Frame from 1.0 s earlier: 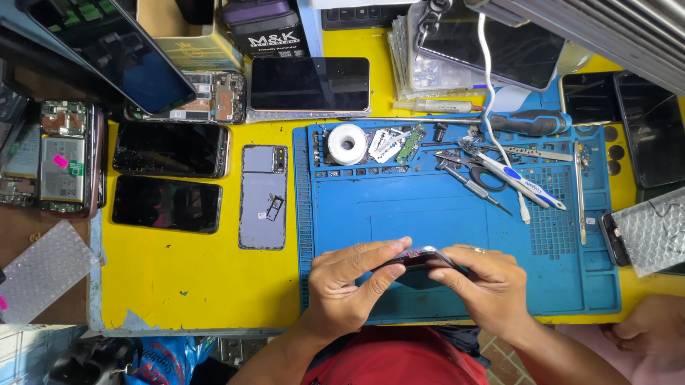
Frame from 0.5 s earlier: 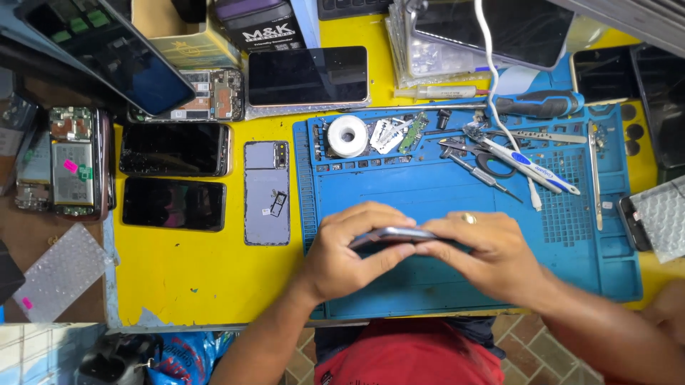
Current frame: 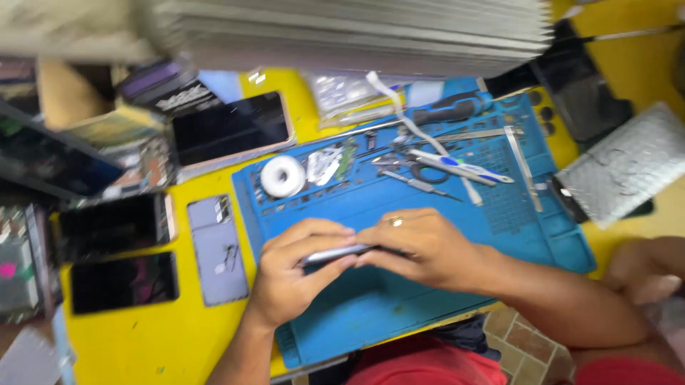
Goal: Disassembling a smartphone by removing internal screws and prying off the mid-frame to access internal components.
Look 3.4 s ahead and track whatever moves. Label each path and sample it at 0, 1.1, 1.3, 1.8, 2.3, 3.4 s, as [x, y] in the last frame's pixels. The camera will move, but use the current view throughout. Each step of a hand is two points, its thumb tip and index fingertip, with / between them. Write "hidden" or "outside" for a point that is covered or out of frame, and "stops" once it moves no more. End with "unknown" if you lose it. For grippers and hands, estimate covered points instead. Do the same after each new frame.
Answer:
perforated metal tweezers: [469, 135] [469, 135] [469, 135] [450, 142] [476, 135] [513, 106]
left hand: [355, 259]/[355, 242] [334, 260]/[331, 243] [330, 258]/[328, 242] [344, 261]/[343, 249] [338, 260]/[336, 245] [337, 259]/[334, 239]
right hand: [360, 262]/[352, 249] [486, 121]/[486, 118] [477, 132]/[476, 132] [454, 149]/[449, 135] [474, 147]/[459, 122] [478, 107]/[463, 90]

